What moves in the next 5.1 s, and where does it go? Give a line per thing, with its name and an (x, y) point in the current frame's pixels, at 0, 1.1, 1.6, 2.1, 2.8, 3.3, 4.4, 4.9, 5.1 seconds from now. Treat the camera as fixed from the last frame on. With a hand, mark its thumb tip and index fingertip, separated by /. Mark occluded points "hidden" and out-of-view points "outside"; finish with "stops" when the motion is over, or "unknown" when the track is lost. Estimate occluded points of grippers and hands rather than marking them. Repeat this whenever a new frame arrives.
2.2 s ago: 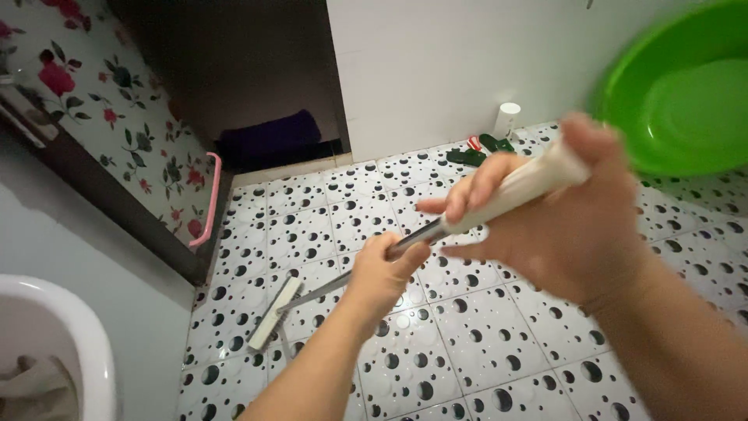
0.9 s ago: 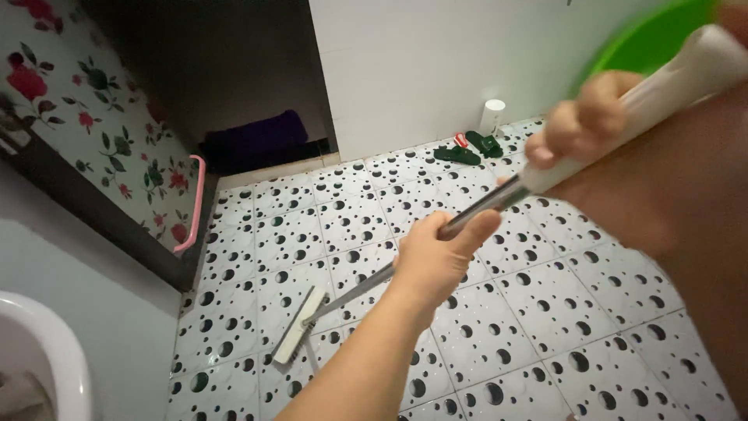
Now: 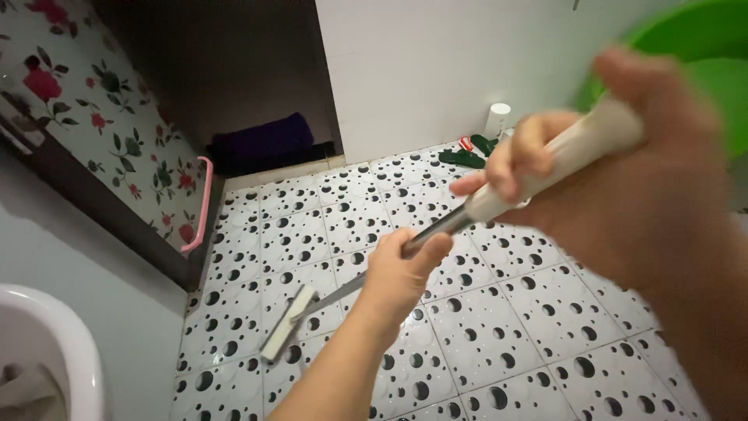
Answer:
long-handled floor brush with white grip: (421, 240) (421, 234) (413, 231) (391, 242) (421, 237) (443, 239) (447, 230) (390, 262) (431, 230)
left hand: (447, 240)/(425, 260) (452, 229)/(429, 257) (447, 224)/(423, 256) (416, 240)/(399, 257) (445, 235)/(425, 253) (471, 236)/(441, 262) (484, 221)/(454, 254) (411, 259)/(392, 267) (460, 219)/(434, 254)
right hand: (601, 59)/(538, 171) (643, 67)/(559, 176) (626, 43)/(515, 138) (526, 113)/(456, 193) (652, 77)/(489, 145) (648, 65)/(522, 147) (711, 23)/(540, 106) (528, 139)/(454, 197) (740, 17)/(546, 102)

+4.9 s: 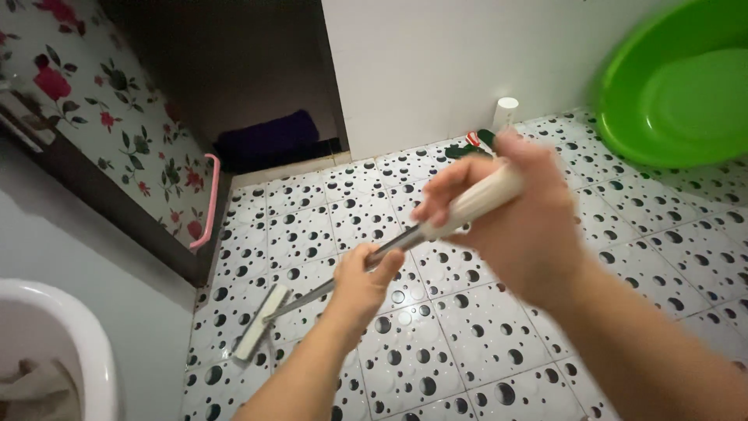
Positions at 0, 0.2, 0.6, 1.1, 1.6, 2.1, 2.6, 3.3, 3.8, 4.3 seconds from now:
long-handled floor brush with white grip: (381, 254) (421, 220) (370, 247) (439, 232) (388, 265) (411, 255) (452, 272) (428, 250) (402, 256) (361, 289)
left hand: (404, 251)/(386, 261) (450, 210)/(426, 246) (393, 242)/(381, 260) (471, 224)/(445, 254) (417, 281)/(387, 266) (433, 263)/(417, 274) (468, 279)/(458, 289) (443, 258)/(434, 259) (413, 264)/(402, 273) (370, 298)/(366, 302)
right hand: (511, 126)/(441, 187) outside/(528, 89) (525, 122)/(452, 189) (722, 21)/(591, 139) (470, 198)/(462, 246) (486, 179)/(475, 234) (597, 172)/(551, 240) (509, 178)/(503, 235) (478, 176)/(482, 217) (424, 239)/(416, 276)

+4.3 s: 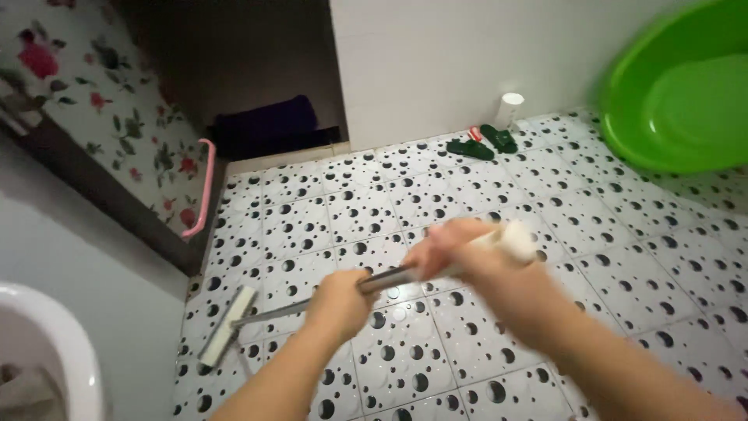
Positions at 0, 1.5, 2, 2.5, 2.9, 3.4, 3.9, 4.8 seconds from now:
long-handled floor brush with white grip: (372, 284) outside outside outside outside outside outside outside
left hand: (378, 293)/(373, 297) (714, 382)/(689, 377) outside outside outside outside outside outside
right hand: (442, 237)/(433, 274) outside outside unknown

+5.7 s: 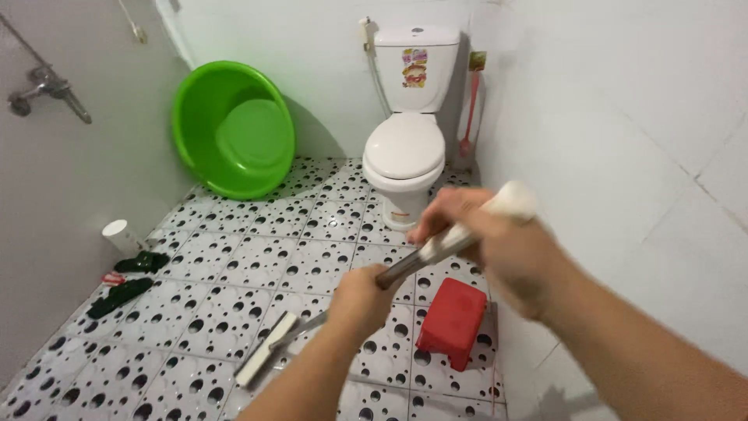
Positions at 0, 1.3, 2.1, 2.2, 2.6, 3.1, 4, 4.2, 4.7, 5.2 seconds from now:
long-handled floor brush with white grip: (389, 276) (410, 247) (311, 316) (332, 293) (354, 284) (262, 330) (217, 358) (202, 381) (212, 286) (16, 382)
left hand: (403, 280)/(393, 289) (424, 250)/(416, 232) (328, 316)/(319, 307) (357, 291)/(353, 291) (380, 279)/(372, 292) (285, 332)/(282, 330) (245, 358)/(236, 358) (232, 381)/(220, 379) (249, 287)/(252, 280) (91, 369)/(97, 352)
right hand: (441, 200)/(429, 229) (487, 52)/(454, 74) (358, 238)/(344, 262) (388, 178)/(370, 206) (423, 130)/(401, 140) (292, 263)/(282, 279) (245, 321)/(231, 335) (224, 360)/(219, 372) (186, 132)/(182, 165) outside

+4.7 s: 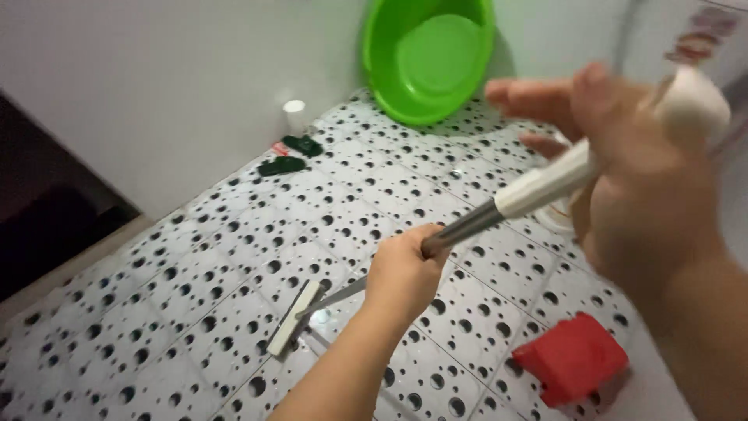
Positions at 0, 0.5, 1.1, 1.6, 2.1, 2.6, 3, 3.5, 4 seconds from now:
long-handled floor brush with white grip: (436, 243) (247, 234) (77, 241) outside outside outside outside outside outside
left hand: (442, 247)/(445, 240) (282, 239)/(290, 227) (146, 250)/(152, 224) (61, 294)/(69, 278) outside outside outside outside (9, 232)/(2, 251)
right hand: (601, 65)/(518, 102) (247, 140)/(240, 171) (9, 119)/outside outside outside outside outside outside outside

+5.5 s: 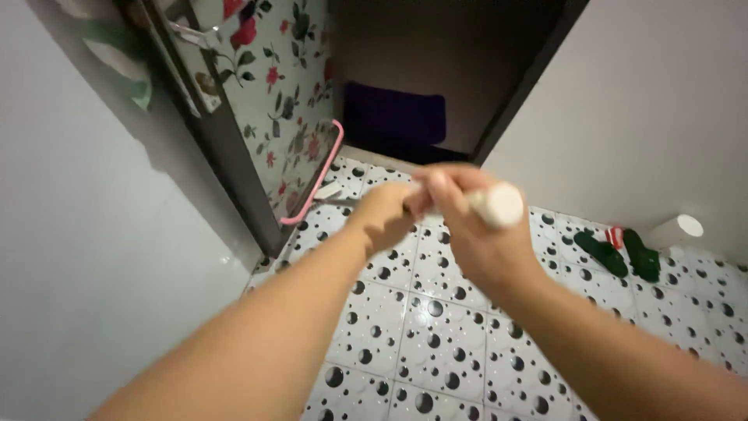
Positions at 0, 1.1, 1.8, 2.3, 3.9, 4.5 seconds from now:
long-handled floor brush with white grip: (407, 205) (372, 237) (397, 309) (354, 230) (408, 340) (387, 263)
left hand: (429, 206)/(424, 218) (393, 253)/(400, 252) (409, 337)/(414, 325) (382, 250)/(393, 234) (436, 368)/(442, 350) (414, 261)/(426, 260)
right hand: (429, 191)/(413, 199) (375, 260)/(374, 259) (420, 388)/(403, 359) (361, 263)/(351, 252) outside (403, 305)/(386, 271)

